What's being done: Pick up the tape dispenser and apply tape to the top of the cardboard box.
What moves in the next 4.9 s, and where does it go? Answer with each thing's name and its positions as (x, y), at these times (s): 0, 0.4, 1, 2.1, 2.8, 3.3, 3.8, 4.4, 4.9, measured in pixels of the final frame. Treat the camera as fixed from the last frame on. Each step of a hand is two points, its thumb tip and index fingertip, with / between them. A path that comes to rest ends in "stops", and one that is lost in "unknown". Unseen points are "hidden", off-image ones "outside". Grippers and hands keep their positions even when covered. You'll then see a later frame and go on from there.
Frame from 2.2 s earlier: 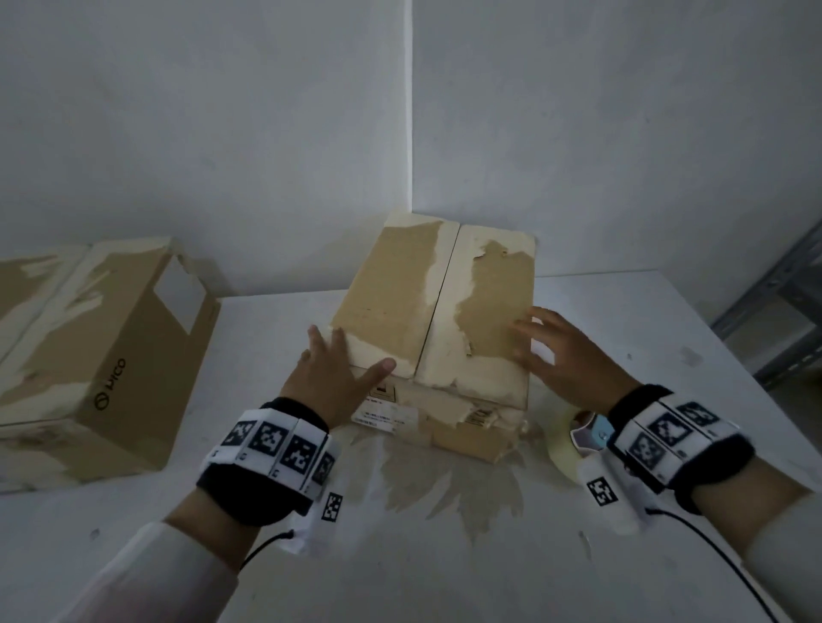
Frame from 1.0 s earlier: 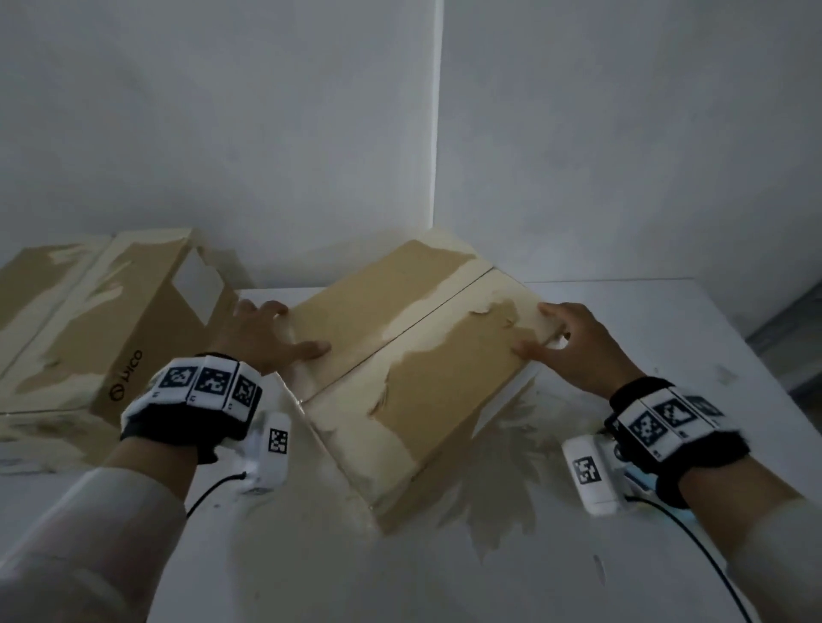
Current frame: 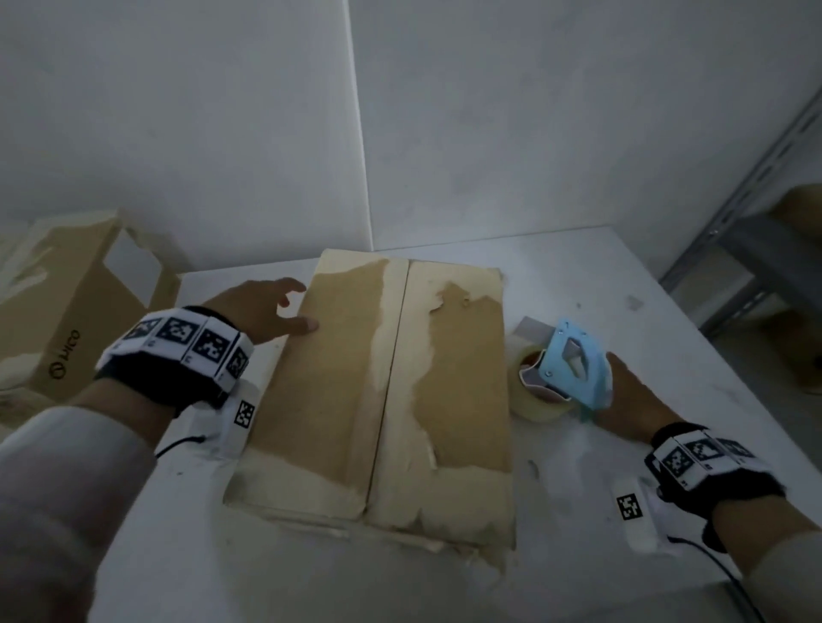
cardboard box with torn top flaps: (388, 392) (402, 367) stops
blue tape dispenser with tape roll: (563, 372) (570, 363) (488, 103) (356, 80) (363, 139) (356, 149) (369, 160) (378, 173) (381, 172)
left hand: (320, 321)/(304, 287) (297, 312)/(287, 287) (336, 218)/(338, 213) (343, 225)/(346, 229) (312, 229)/(312, 240) (316, 236)/(315, 245) (319, 264)/(323, 260) (319, 261)/(319, 265) (344, 267)/(340, 253)
right hand: (574, 412)/(591, 363) (603, 409)/(609, 367) (531, 195)/(528, 196) (433, 200)/(441, 186) (425, 231)/(429, 186) (424, 233)/(421, 190) (420, 241)/(423, 220) (429, 256)/(424, 232) (428, 250)/(424, 230)

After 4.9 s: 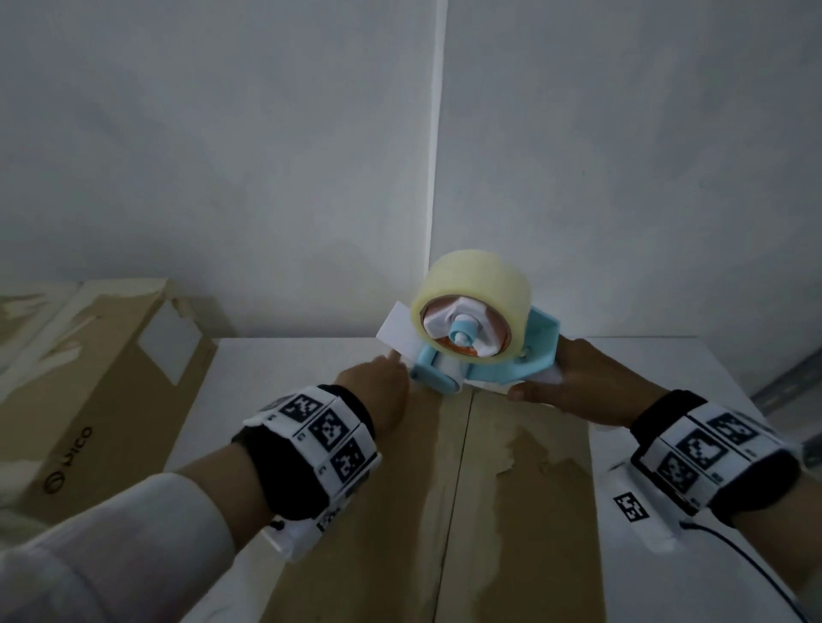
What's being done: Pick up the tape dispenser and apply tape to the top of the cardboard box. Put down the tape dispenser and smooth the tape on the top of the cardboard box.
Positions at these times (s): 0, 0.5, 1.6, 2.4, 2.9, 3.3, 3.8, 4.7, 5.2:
cardboard box with torn top flaps: (452, 507) (444, 521) (402, 539) (433, 527) stops
blue tape dispenser with tape roll: (473, 329) (468, 326) (671, 396) (684, 405) (668, 432) (648, 445) (664, 468) (644, 484) (644, 484)
left hand: (397, 387)/(393, 362) (435, 431)/(400, 359) (423, 431)/(399, 358) (594, 514)/(578, 411) (594, 517)/(581, 413) (596, 517)/(580, 414) (606, 514)/(577, 409) (470, 464)/(460, 371) (471, 444)/(453, 357)
right hand: (504, 388)/(498, 358) (511, 388)/(508, 349) (716, 482)/(745, 477) (725, 490)/(760, 490) (725, 501)/(718, 485) (729, 547)/(739, 517) (728, 536)/(731, 509) (576, 467)/(602, 406) (551, 438)/(567, 406)

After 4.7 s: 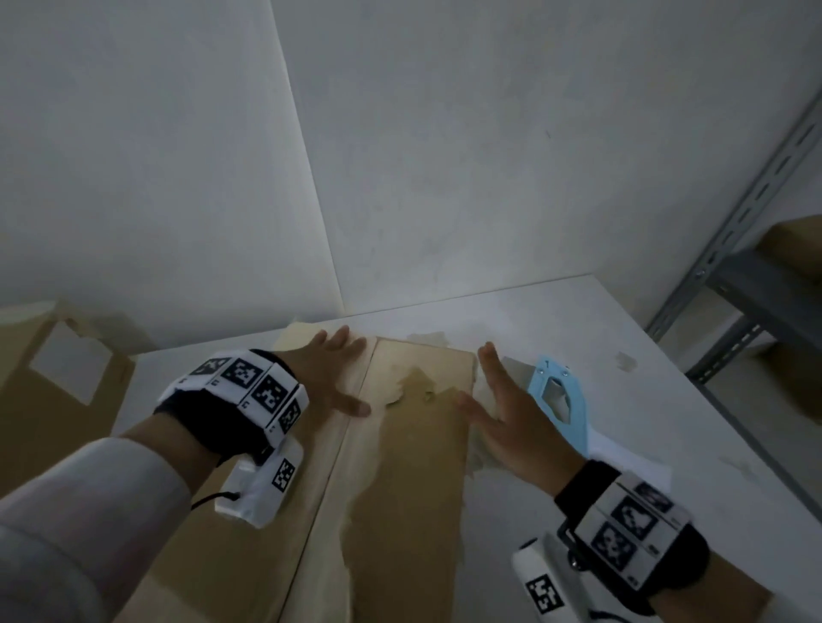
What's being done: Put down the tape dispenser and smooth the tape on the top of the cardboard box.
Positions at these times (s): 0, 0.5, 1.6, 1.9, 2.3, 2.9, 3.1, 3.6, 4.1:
cardboard box with torn top flaps: (337, 482) (337, 482) (337, 482) (337, 482) (337, 482) (337, 482) (347, 498) (303, 461) (265, 430)
left hand: (371, 411)/(360, 335) (372, 395)/(354, 324) (311, 358)/(292, 351) (311, 354)/(281, 359) (311, 358)/(311, 337) (299, 359)/(299, 318) (283, 487)/(279, 387) (241, 510)/(232, 423) (214, 572)/(214, 470)
right hand: (451, 391)/(475, 338) (439, 375)/(458, 347) (417, 362)/(440, 365) (420, 355)/(445, 363) (421, 357)/(432, 371) (426, 360)/(437, 332) (411, 486)/(437, 387) (338, 414)/(360, 360) (263, 593)/(310, 445)

